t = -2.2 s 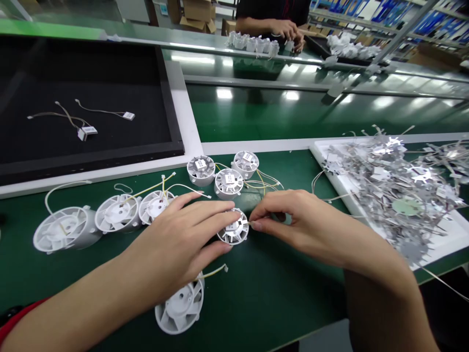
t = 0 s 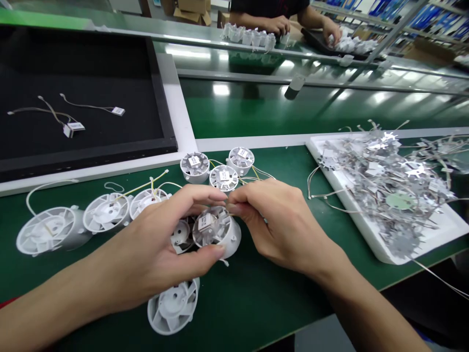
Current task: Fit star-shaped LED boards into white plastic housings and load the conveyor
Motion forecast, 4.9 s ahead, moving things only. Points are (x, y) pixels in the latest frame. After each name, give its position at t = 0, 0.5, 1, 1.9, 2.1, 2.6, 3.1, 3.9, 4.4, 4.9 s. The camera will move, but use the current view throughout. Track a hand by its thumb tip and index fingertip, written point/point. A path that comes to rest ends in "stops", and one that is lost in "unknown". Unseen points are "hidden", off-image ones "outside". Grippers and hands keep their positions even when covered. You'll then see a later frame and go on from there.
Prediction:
white round plastic housing: (218, 233) (222, 239) (215, 211) (207, 203) (202, 214) (206, 216) (207, 211) (276, 159) stops
star-shaped LED board: (210, 226) (207, 227) (212, 223) (198, 216) (193, 221) (199, 221) (202, 222) (279, 151) stops
white round plastic housing: (181, 236) (181, 236) (181, 236) (181, 236) (181, 236) (181, 236) (181, 236) (181, 236) (182, 233) (202, 222)
left hand: (216, 238)/(225, 201) (213, 247)/(218, 206) (191, 235)/(217, 241) (181, 229)/(203, 236) (192, 228)/(211, 204) (200, 233)/(220, 203) (191, 227)/(219, 208) (184, 226)/(196, 209) (185, 246)/(198, 224) unknown
right hand: (239, 200)/(231, 215) (249, 213)/(227, 222) (257, 228)/(227, 233) (234, 194)/(241, 221) (243, 194)/(235, 195) (242, 200)/(232, 210) (233, 215)/(226, 218) (266, 165)/(277, 145) (257, 171)/(255, 161) (199, 245)/(201, 209)

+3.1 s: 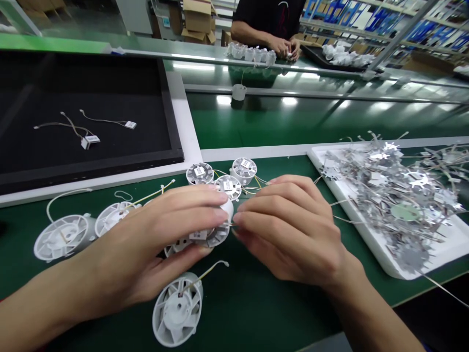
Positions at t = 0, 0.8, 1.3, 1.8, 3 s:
white round plastic housing: (213, 221) (278, 169) stops
star-shaped LED board: (207, 232) (280, 162) stops
white round plastic housing: (180, 248) (180, 248) (187, 242) (207, 231) (193, 214)
left hand: (197, 236)/(224, 218) (190, 235)/(201, 219) (190, 254)/(202, 233) unknown
right hand: (237, 225)/(231, 227) (268, 175)/(279, 156) (259, 182)/(258, 172) (203, 254)/(205, 218) (210, 234)/(202, 240)

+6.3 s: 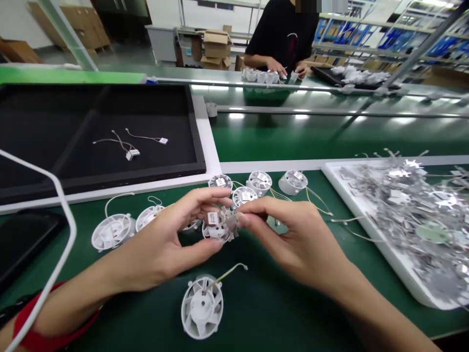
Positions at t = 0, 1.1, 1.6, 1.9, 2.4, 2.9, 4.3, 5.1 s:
star-shaped LED board: (224, 221) (218, 216) (217, 216) (216, 217) (215, 217) (214, 218) (218, 227) (217, 231)
right hand: (243, 213)/(234, 225) (226, 230)/(223, 237) unknown

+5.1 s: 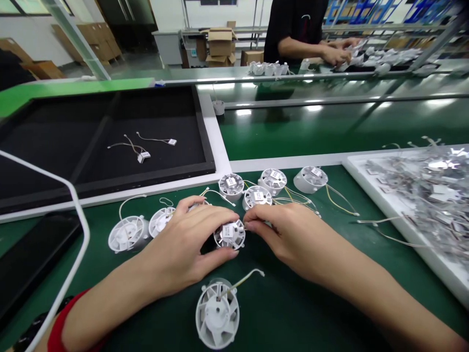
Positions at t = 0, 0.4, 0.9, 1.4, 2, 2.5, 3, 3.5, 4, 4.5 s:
white round plastic housing: (229, 235) (229, 241) (230, 239) (230, 238) (219, 231) (229, 240) (250, 210) (331, 158) (320, 165) (320, 165)
star-shaped LED board: (229, 233) (229, 239) (230, 238) (231, 237) (222, 233) (235, 263) (250, 230) (334, 153) (320, 161) (320, 161)
white round plastic housing: (196, 206) (196, 206) (196, 206) (196, 206) (196, 206) (196, 206) (196, 206) (196, 206) (196, 206) (218, 236)
left hand: (237, 246)/(240, 223) (228, 251)/(239, 229) (231, 254)/(236, 237) (231, 254)/(238, 231) (221, 245)/(227, 228) unknown
right hand: (251, 223)/(248, 232) (262, 241)/(256, 249) (257, 238)/(260, 250) (257, 236)/(259, 247) (249, 248)/(231, 225) (241, 262)/(226, 219) (256, 236)/(249, 185) (329, 156)/(331, 151) (329, 165)/(327, 172) (259, 207)/(260, 212)

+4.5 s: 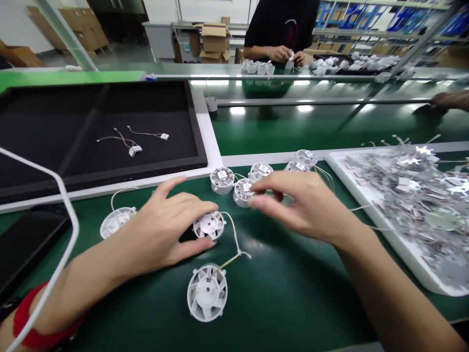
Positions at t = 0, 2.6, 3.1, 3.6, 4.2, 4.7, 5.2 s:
white round plastic housing: (209, 224) (218, 229) (211, 230) stops
star-shaped LED board: hidden (301, 171) (202, 225) (191, 198) (206, 209) (214, 222) (215, 220)
left hand: (214, 233)/(214, 213) (215, 241)/(239, 233) (217, 240)/(223, 204) (193, 199)/(203, 175) (218, 220)/(215, 192) (219, 227)/(223, 206) (218, 224)/(226, 202)
right hand: (246, 195)/(248, 201) (348, 129)/(350, 130) (258, 192)/(261, 195) (259, 182)/(263, 195) (254, 191)/(243, 162) (229, 215)/(222, 229) (225, 217)/(230, 239)

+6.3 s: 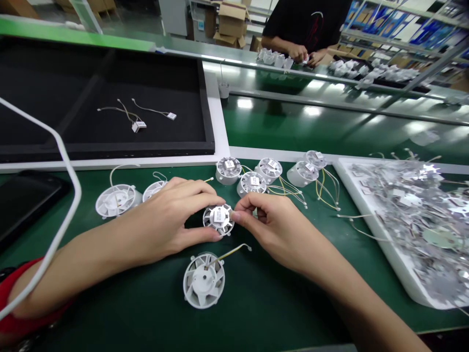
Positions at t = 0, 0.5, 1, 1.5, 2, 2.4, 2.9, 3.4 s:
white round plastic housing: (218, 221) (219, 221) (220, 220) (221, 220) (221, 214) (221, 218) (219, 210) (220, 209)
star-shaped LED board: (220, 217) (220, 217) (220, 216) (220, 217) (215, 202) (217, 205) stops
left hand: (227, 232)/(224, 209) (228, 234)/(224, 210) (227, 230)/(226, 212) (223, 243)/(229, 215) (223, 230)/(227, 195) (223, 230)/(228, 198) (221, 224)/(234, 200) (186, 167)/(180, 171)
right hand: (231, 212)/(237, 224) (231, 214)/(235, 225) (242, 220)/(238, 230) (241, 223)/(245, 236) (237, 226)/(228, 195) (233, 228)/(227, 206) (240, 209)/(241, 212) (227, 221)/(212, 216)

